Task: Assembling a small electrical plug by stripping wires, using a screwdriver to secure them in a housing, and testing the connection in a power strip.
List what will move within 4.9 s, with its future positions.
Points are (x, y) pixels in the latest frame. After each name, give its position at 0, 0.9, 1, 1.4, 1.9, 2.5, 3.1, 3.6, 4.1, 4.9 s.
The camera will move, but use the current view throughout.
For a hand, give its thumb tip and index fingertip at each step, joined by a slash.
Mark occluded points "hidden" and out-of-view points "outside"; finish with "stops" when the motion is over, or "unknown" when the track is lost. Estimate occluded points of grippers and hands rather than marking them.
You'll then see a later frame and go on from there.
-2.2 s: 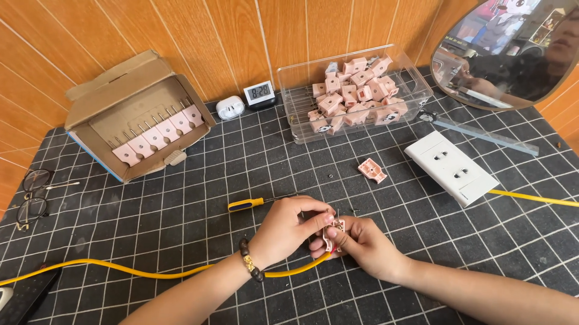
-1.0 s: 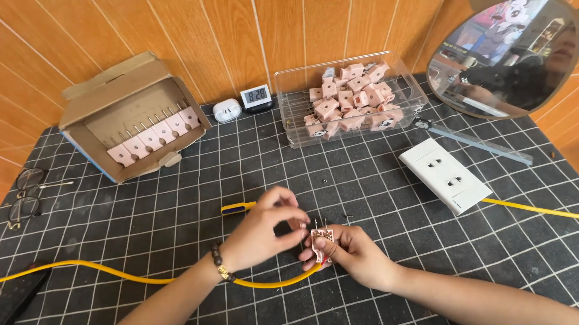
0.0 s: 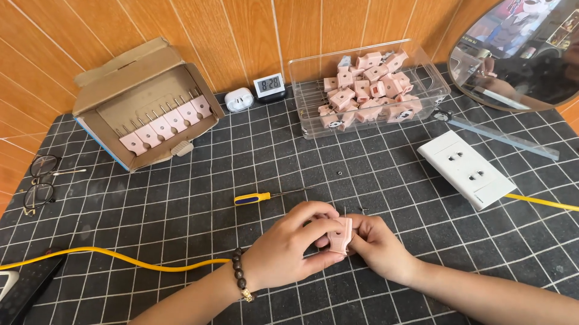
pink plug body with yellow cable: (345, 238) (343, 237) (345, 240) (336, 310) (340, 320) (344, 234) (342, 233) (341, 235) (330, 224) (326, 223)
pink plug cover: (338, 235) (342, 233) (345, 235) (339, 315) outside (346, 233) (343, 232) (341, 235) (328, 224) (323, 224)
tiny metal nut: (339, 172) (339, 172) (339, 172) (340, 186) (341, 206) (343, 236) (341, 239) hidden hidden hidden
left hand: (341, 256)/(341, 229) (332, 245)/(341, 236) (330, 243)/(341, 239) (369, 210)/(364, 177) (328, 229)/(335, 223) (341, 232)/(343, 226) (343, 245)/(344, 207) (337, 242)/(344, 197) (329, 229)/(333, 182) (324, 224)/(328, 182)
right hand: (336, 231)/(324, 242) (334, 243)/(325, 234) (335, 247)/(328, 245) (341, 314)/(315, 296) outside/(317, 304) (331, 246)/(322, 234) (333, 249)/(331, 202) (331, 251)/(336, 196) (335, 255)/(342, 188) (341, 227)/(344, 224)

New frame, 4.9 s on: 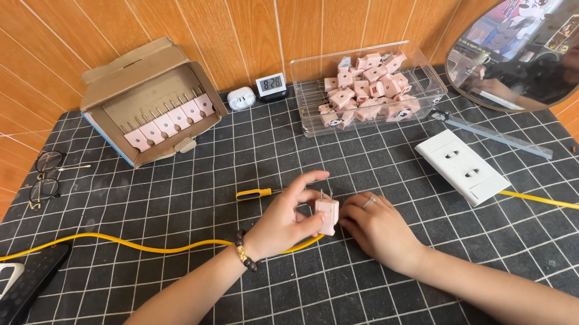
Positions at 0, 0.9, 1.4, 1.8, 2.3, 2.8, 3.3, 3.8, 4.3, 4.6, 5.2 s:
pink plug body with yellow cable: (327, 217) (338, 213) (344, 206) (343, 207) (342, 208) stops
pink plug cover: (324, 217) (337, 213) (344, 205) (343, 206) (342, 206) (341, 207) (338, 207) stops
yellow and blue screwdriver: (264, 192) (264, 192) (275, 185) (293, 202) (309, 223) (320, 222) (323, 235) (325, 226) stops
left hand: (325, 218)/(329, 177) (334, 219)/(337, 177) (256, 194)/(270, 179) (293, 215)/(292, 200) (320, 228)/(298, 228) (322, 230)/(299, 240) (319, 248)/(332, 233) (314, 240)/(316, 251) (303, 234)/(309, 230) (307, 232)/(308, 228) (314, 238)/(308, 250)
right hand: (341, 222)/(343, 219) (340, 232)/(334, 211) (345, 217)/(342, 205) (342, 218)/(339, 208) (341, 219)/(339, 209) (340, 221)/(337, 208) (340, 223)/(343, 213) (339, 223)/(342, 214) (339, 223)/(338, 214) stops

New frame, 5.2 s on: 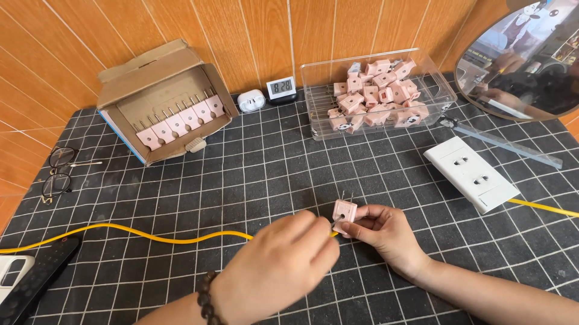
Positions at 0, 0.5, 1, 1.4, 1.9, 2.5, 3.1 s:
pink plug body with yellow cable: (344, 215) (342, 217) (345, 217) (350, 222) (353, 248) (317, 202) (330, 212)
pink plug cover: (343, 214) (341, 216) (344, 217) (350, 221) (354, 250) (319, 203) (331, 211)
yellow and blue screwdriver: (332, 225) (334, 227) (251, 171) stops
white power strip: (471, 173) (471, 173) (471, 173) (471, 173) (471, 173) (459, 176) (341, 228)
left hand: (322, 241)/(316, 252) (329, 250)/(330, 246) (248, 176)/(258, 168) (349, 324)/(350, 315) (356, 257)/(363, 242) (313, 204)/(317, 191) (342, 221)/(331, 212)
right hand: (344, 227)/(341, 218) (343, 231)/(342, 221) (343, 230)/(344, 218) (348, 236)/(336, 203) (356, 223)/(346, 256) (445, 197)/(483, 183) (340, 255)/(336, 197)

